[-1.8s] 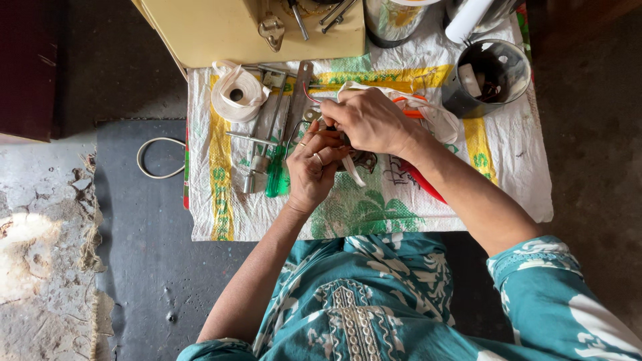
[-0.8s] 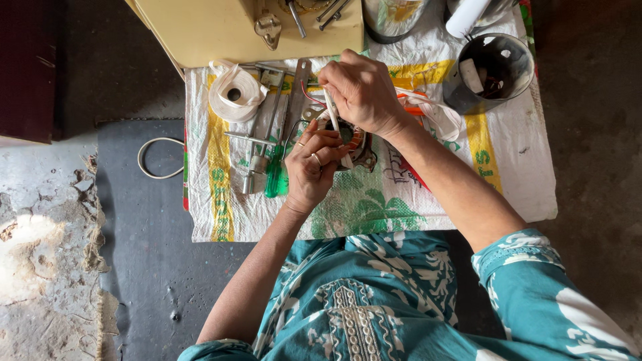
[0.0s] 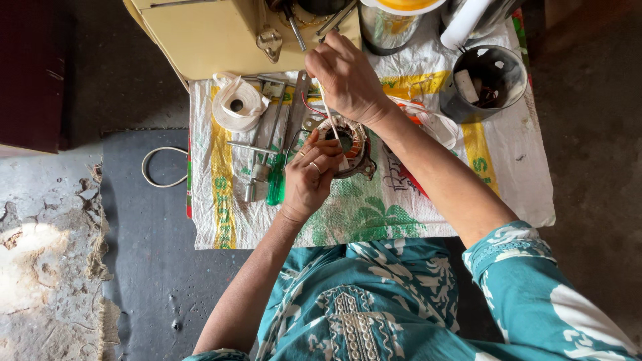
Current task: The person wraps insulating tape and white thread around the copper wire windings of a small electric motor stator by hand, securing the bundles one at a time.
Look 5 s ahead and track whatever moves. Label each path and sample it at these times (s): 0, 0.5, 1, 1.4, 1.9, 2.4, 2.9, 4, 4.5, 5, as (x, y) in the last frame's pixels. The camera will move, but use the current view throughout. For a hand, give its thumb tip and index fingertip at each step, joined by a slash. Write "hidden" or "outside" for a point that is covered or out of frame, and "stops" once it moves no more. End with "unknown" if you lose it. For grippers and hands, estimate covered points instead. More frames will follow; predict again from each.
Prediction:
white cloth tape strip: (323, 95) (325, 88) (325, 78) (342, 87) stops
right hand: (316, 62)/(316, 66) (328, 51)/(318, 57) (333, 45)/(330, 56) (376, 113)/(379, 118) (350, 167)/(352, 166) (352, 163)/(356, 167) (352, 158)/(352, 155) (356, 164)/(349, 162) (347, 160)/(348, 157) (351, 136)/(356, 134)

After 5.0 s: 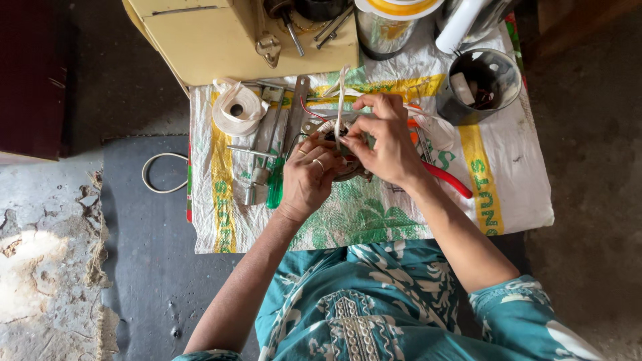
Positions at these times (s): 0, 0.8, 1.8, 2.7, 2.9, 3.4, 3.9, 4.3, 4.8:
white cloth tape strip: (342, 93) (346, 94) (345, 96) (346, 98) (344, 98) (345, 101) (347, 98) (358, 99) (357, 97)
left hand: (340, 165)/(340, 163) (338, 166)/(342, 163) (347, 168)/(346, 161) (347, 167)/(345, 163) (333, 146)/(336, 135) (343, 146)/(344, 124) (345, 139)/(342, 136) (343, 133)/(334, 134) (345, 120)/(334, 130)
right hand: (351, 138)/(355, 136) (338, 144)/(337, 138) (340, 129)/(334, 121) (335, 136)/(338, 130) (336, 136)/(335, 130) (339, 136)/(338, 134) (345, 135)/(346, 107) (343, 156)/(357, 145) (342, 151)/(341, 146)

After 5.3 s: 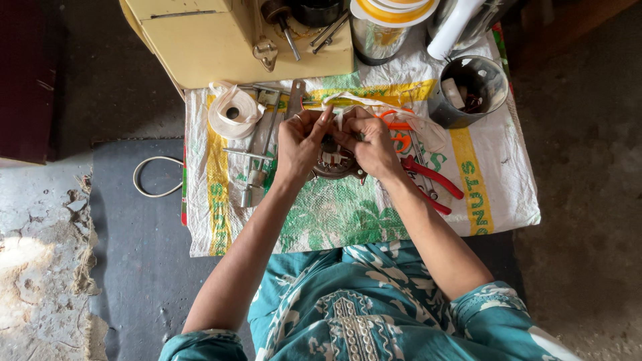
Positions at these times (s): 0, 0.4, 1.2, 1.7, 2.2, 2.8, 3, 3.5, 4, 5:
left hand: (331, 113)/(333, 118) (337, 156)/(336, 140) (331, 151)/(336, 141) (334, 150)/(336, 139) (331, 151)/(333, 143) (329, 150)/(332, 142) (330, 151)/(333, 145) (332, 150)/(333, 142) (335, 151)/(335, 142) (343, 145)/(340, 140)
right hand: (336, 138)/(339, 138) (337, 135)/(339, 134) (336, 135)/(340, 134) (333, 137)/(338, 136) (340, 131)/(336, 124) (345, 151)/(347, 149) (348, 148)/(347, 144) (339, 139)/(342, 140) (344, 130)/(344, 134) (346, 128)/(341, 135)

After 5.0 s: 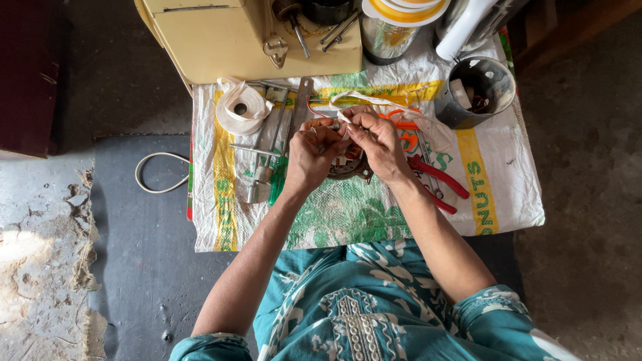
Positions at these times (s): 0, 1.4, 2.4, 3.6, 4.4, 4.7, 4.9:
white cloth tape strip: (353, 97) (376, 67) (348, 87) (329, 26) (326, 70) (334, 68) (335, 67)
right hand: (350, 127)/(345, 134) outside (346, 127)/(344, 123) (349, 22)/(349, 13) (346, 126)/(349, 132) (350, 129)/(351, 130) (347, 135)/(351, 135)

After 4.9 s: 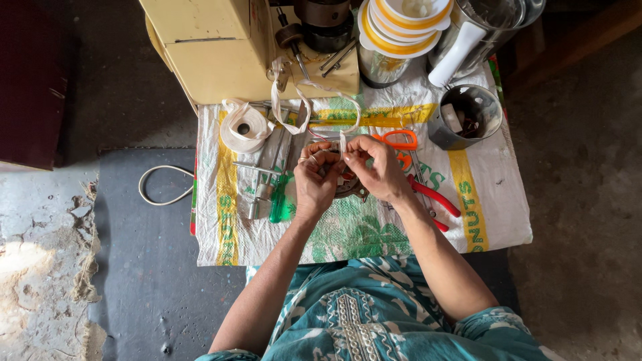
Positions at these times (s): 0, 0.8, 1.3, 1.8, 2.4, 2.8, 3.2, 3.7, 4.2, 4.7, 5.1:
white cloth tape strip: (336, 94) (339, 94) (339, 98) (336, 98) (330, 59) (305, 109) (304, 112) stops
left hand: (342, 164)/(343, 161) (345, 163)/(344, 160) (343, 163)/(343, 158) (344, 164)/(343, 157) (346, 163)/(344, 162) (346, 164)/(344, 159) (343, 162)/(343, 158) (338, 159)/(340, 156) (339, 158)/(338, 157) (342, 160)/(342, 159) (339, 155)/(333, 148)
right hand: (347, 156)/(350, 157) (352, 153)/(356, 161) (347, 154)/(347, 154) (348, 141)/(342, 145) (329, 66)/(323, 67) (344, 147)/(350, 149) (348, 148)/(351, 154) (337, 170)/(350, 164) (346, 167)/(355, 165) (347, 170)/(347, 165) (351, 167)/(351, 165)

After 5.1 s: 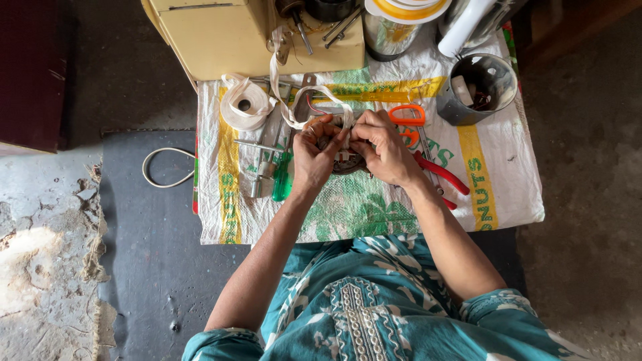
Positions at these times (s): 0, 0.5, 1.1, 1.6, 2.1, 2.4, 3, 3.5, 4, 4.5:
white cloth tape strip: (305, 90) (303, 91) (308, 94) (313, 99) (313, 99) (311, 95) (311, 97) (312, 101) stops
left hand: (345, 134)/(339, 125) (343, 128)/(340, 134) (347, 155)/(346, 138) (340, 158)/(345, 142) (348, 161)/(344, 151) (342, 156)/(344, 150) (351, 149)/(337, 144) (342, 150)/(344, 142) stops
right hand: (357, 146)/(357, 143) (347, 143)/(346, 135) (354, 129)/(359, 141) (357, 131)/(357, 139) (358, 129)/(360, 137) (361, 130)/(360, 137) (356, 133)/(361, 144) (358, 140)/(360, 145) (359, 147)/(363, 151) (360, 146)/(364, 148)

